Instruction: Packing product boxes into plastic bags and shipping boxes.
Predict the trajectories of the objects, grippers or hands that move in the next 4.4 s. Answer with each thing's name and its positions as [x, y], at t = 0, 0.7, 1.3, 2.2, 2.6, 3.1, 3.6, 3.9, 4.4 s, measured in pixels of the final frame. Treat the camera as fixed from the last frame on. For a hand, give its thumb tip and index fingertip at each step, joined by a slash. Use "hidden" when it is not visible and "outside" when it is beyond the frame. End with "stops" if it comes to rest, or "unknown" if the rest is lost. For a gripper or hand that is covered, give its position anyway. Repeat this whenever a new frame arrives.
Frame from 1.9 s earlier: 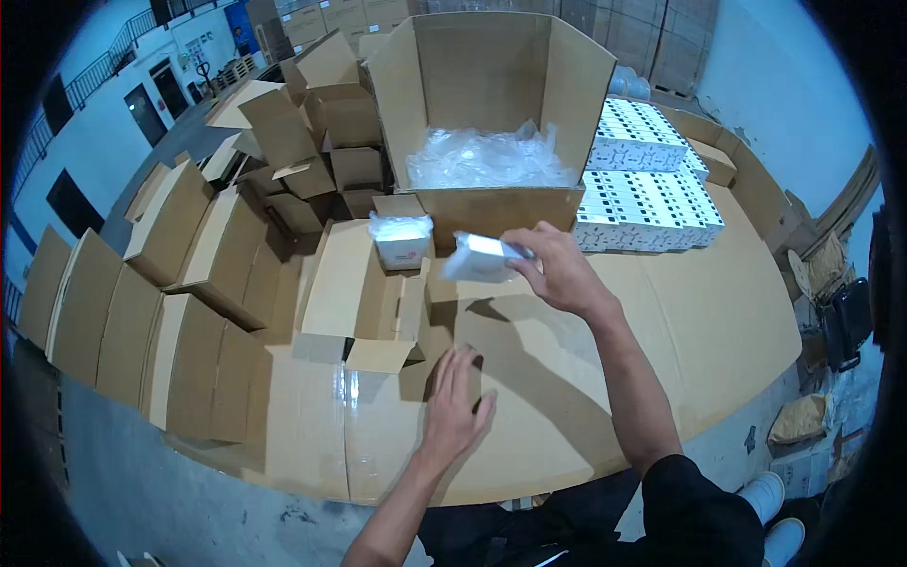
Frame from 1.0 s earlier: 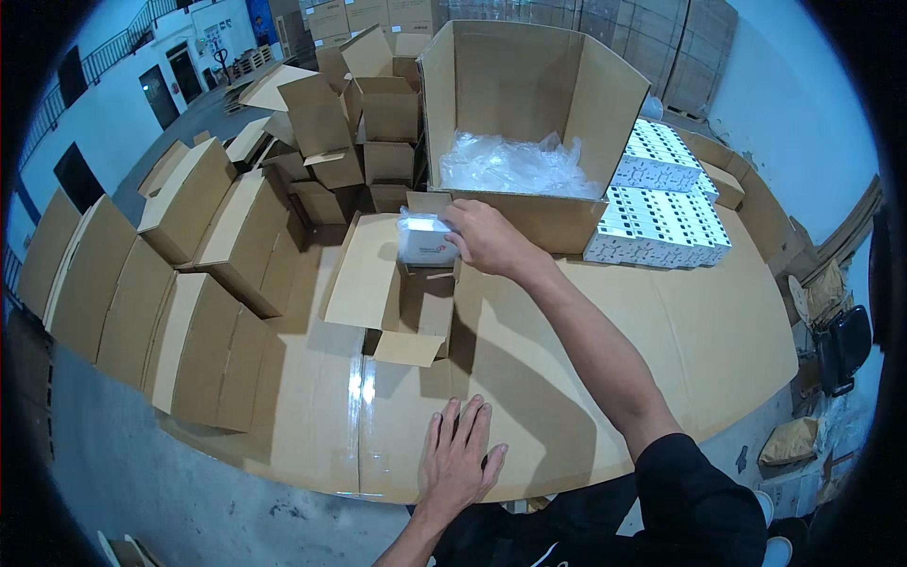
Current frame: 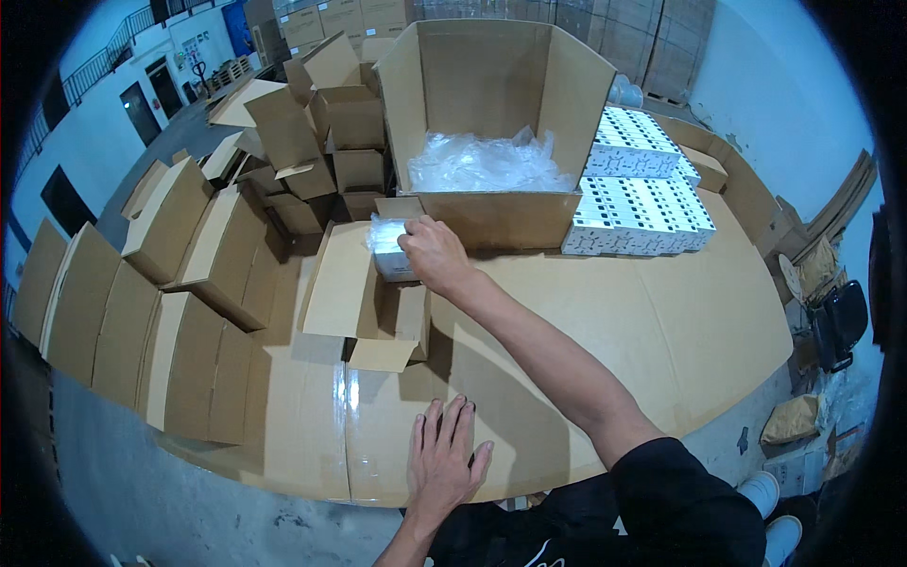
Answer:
white product box with red logo: hidden hidden [690, 181] [704, 199] [733, 233] [657, 279] [526, 290] [525, 269] [525, 280]
left hand: [488, 447]/[468, 408] [542, 324]/[541, 295] [566, 323]/[579, 296] [566, 318]/[577, 294] [569, 315]/[579, 292] [552, 330]/[552, 305] [489, 288]/[496, 280] [503, 290]/[490, 261] [499, 297]/[495, 273]
right hand: [410, 253]/[408, 247] [635, 255]/[634, 239] [691, 190]/[689, 174] [707, 205]/[703, 197] [734, 240]/[738, 230] [658, 285]/[663, 270] [537, 309]/[539, 291] [545, 293]/[548, 286] [545, 296]/[553, 279]

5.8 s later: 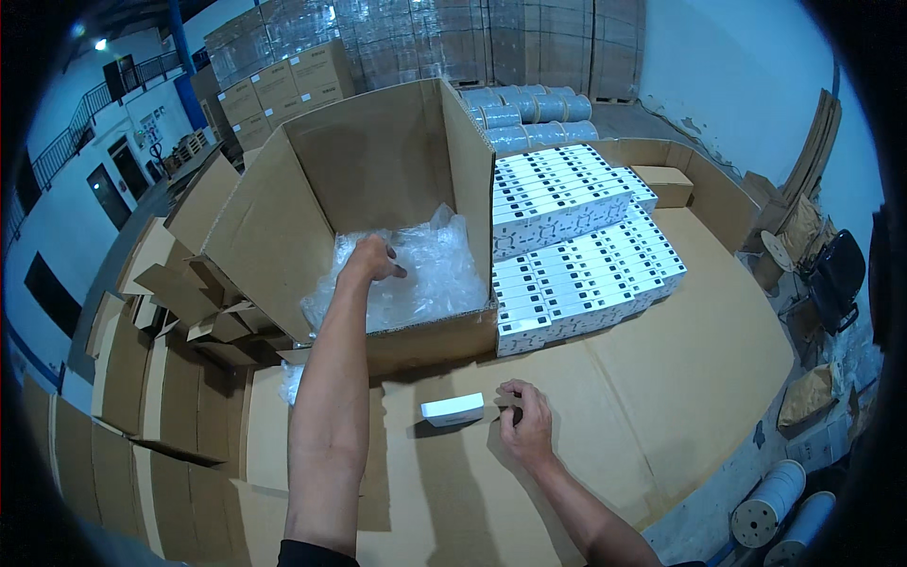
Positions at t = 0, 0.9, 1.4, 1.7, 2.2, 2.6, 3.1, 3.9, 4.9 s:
clear plastic bag: [397, 269] [387, 194] [396, 288] [453, 453] [451, 433] [463, 435] [458, 447] [442, 459] [454, 473]
left hand: [405, 277]/[389, 258] [359, 192]/[356, 191] [340, 282]/[339, 273] [421, 429]/[420, 417] [460, 455]/[429, 430] [442, 459]/[436, 438] [430, 447]/[426, 436] [388, 444]/[393, 443] [410, 434]/[418, 442]
right hand: [514, 411]/[510, 390] [511, 407]/[507, 391] [522, 388]/[523, 377] [484, 453]/[486, 423] [470, 440]/[481, 436] [477, 430]/[484, 429] [473, 439]/[474, 425] [467, 469]/[483, 460] [477, 443]/[482, 451]

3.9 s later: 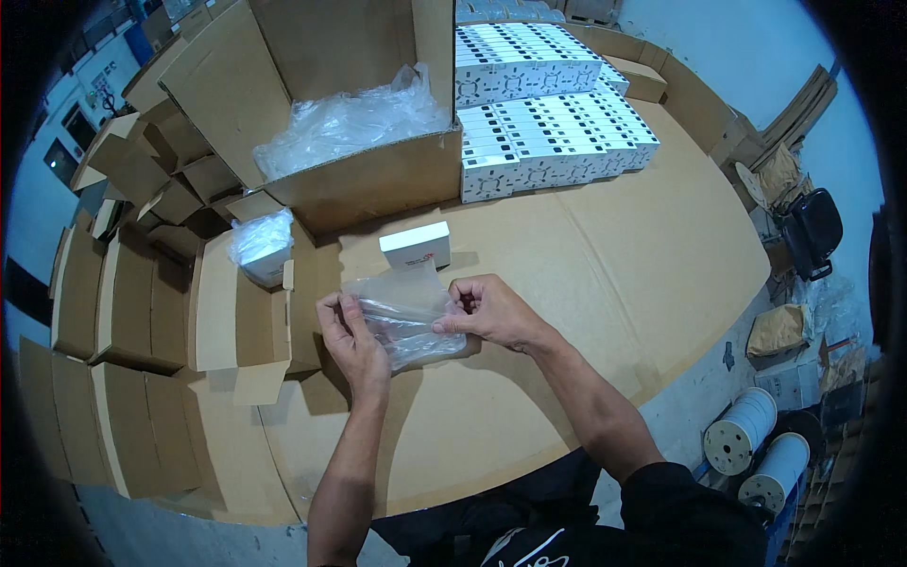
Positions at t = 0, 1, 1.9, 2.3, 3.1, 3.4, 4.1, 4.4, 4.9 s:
clear plastic bag: [407, 315] [422, 332] [428, 323] [397, 311] [412, 297] [416, 305] [408, 313] [415, 303] [409, 298]
left hand: [346, 296]/[352, 300] [371, 290]/[380, 302] [395, 311]/[379, 322] [377, 291]/[351, 287] [414, 308]/[384, 291] [432, 321]/[393, 287] [440, 333]/[401, 292] [437, 334]/[397, 283] [427, 328]/[386, 277]
right hand: [436, 327]/[453, 318] [445, 286]/[451, 298] [433, 298]/[436, 279] [433, 290]/[436, 289] [441, 280]/[444, 287] [454, 268]/[456, 267] [416, 299]/[409, 287] [436, 248]/[411, 222] [445, 249]/[435, 224]

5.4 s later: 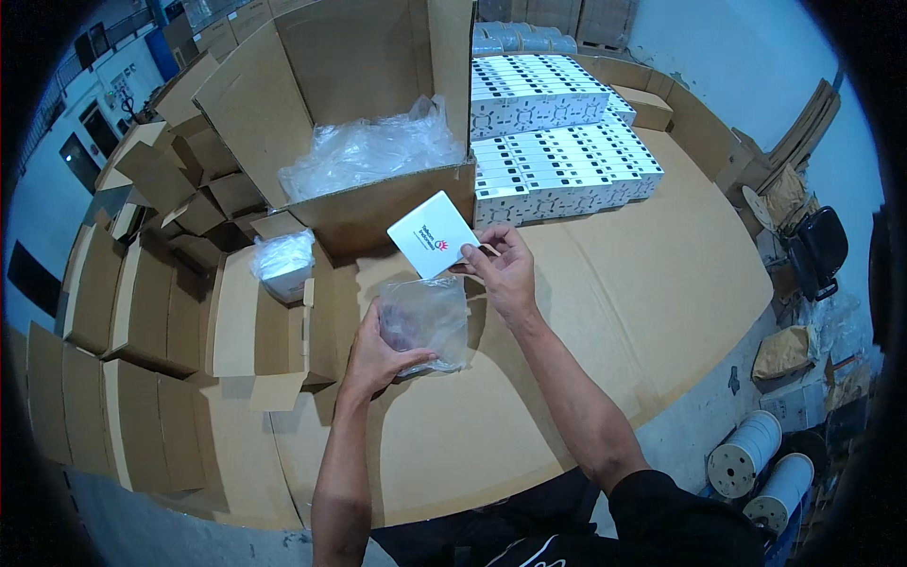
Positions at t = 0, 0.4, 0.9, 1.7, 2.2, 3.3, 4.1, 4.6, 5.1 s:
white product box with red logo: [434, 235] [429, 257] [431, 236] [431, 261] [424, 302] [417, 315] stops
left hand: [440, 354]/[404, 298] [437, 351]/[402, 299] [440, 355]/[408, 303] [438, 353]/[404, 305] [434, 343]/[407, 309] [372, 296]/[382, 285] [402, 312]/[396, 297] [394, 312]/[382, 323] [393, 308]/[379, 320]
right hand: [465, 248]/[477, 237] [464, 255]/[473, 247] [469, 247]/[478, 249] [471, 255]/[480, 252] [446, 277]/[457, 273] [441, 278]/[441, 272] [432, 303]/[427, 294] [440, 310]/[456, 310] [445, 323]/[430, 306]

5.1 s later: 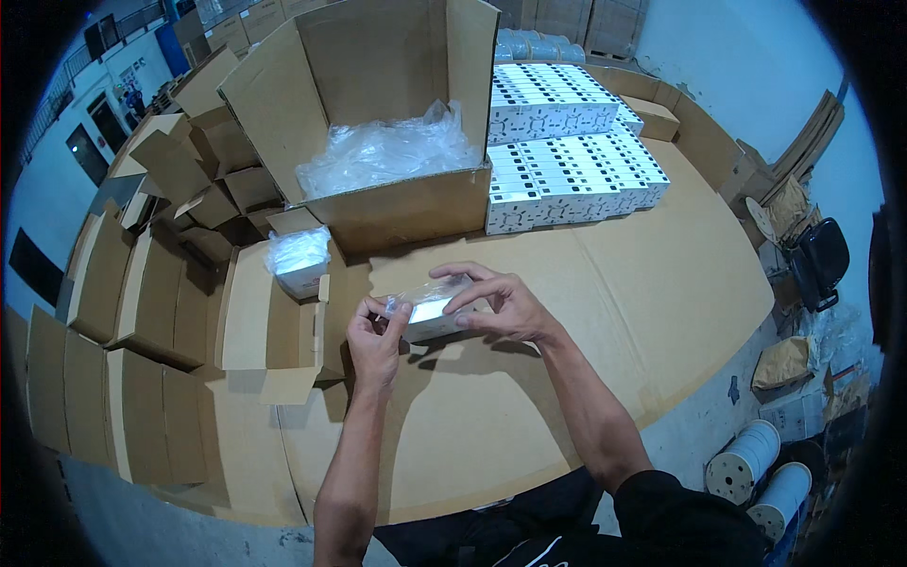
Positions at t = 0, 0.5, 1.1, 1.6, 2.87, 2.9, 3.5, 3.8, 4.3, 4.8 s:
white product box with red logo: [435, 318] [438, 317] [429, 319] [421, 291] [303, 275] stops
clear plastic bag: [434, 315] [438, 315] [429, 319] [421, 291] [303, 273] stops
left hand: [406, 306]/[392, 318] [410, 314]/[403, 296] [427, 324]/[420, 303] [428, 375]/[396, 332] [420, 462]/[398, 430] [420, 462]/[397, 430] [423, 460]/[397, 426] [428, 438]/[406, 397] [472, 312]/[468, 280] [491, 305]/[500, 275]
right hand: [458, 322]/[444, 304] [448, 318]/[435, 295] [452, 317]/[441, 298] [444, 288]/[431, 266] [322, 274]/[311, 259] [323, 274]/[310, 261] [319, 278]/[317, 271] [352, 291]/[342, 256] [610, 198]/[607, 192] [631, 138]/[628, 122]

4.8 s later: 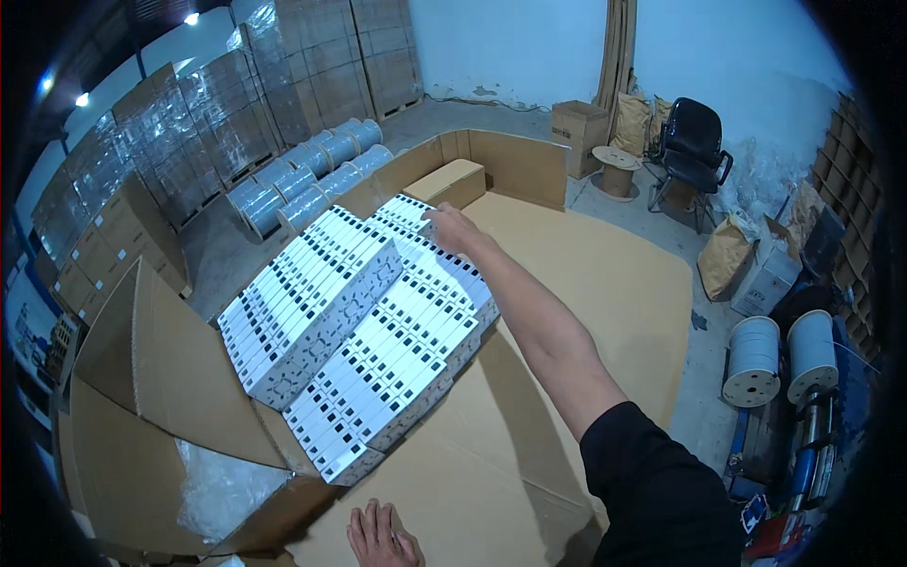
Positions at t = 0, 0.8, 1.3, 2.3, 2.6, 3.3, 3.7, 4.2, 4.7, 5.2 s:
white product box with red logo: [429, 224] [433, 232] [522, 247] [330, 556] [323, 532] [330, 538] [332, 537] [331, 552] stops
left hand: [400, 533]/[388, 507] [401, 531]/[386, 504] [393, 529]/[384, 506] [322, 559]/[313, 543] [325, 551]/[298, 534] [330, 555]/[309, 542] [330, 553]/[311, 539] outside/[287, 560] [185, 428]/[183, 428] [207, 420]/[199, 429]
right hand: [437, 235]/[424, 216] [443, 231]/[433, 222] [529, 249]/[524, 235] [357, 564]/[345, 555] [360, 532]/[360, 523] [363, 531]/[351, 514] [365, 526]/[349, 509] [384, 508]/[356, 494] [390, 510]/[366, 500] [389, 513]/[372, 506]

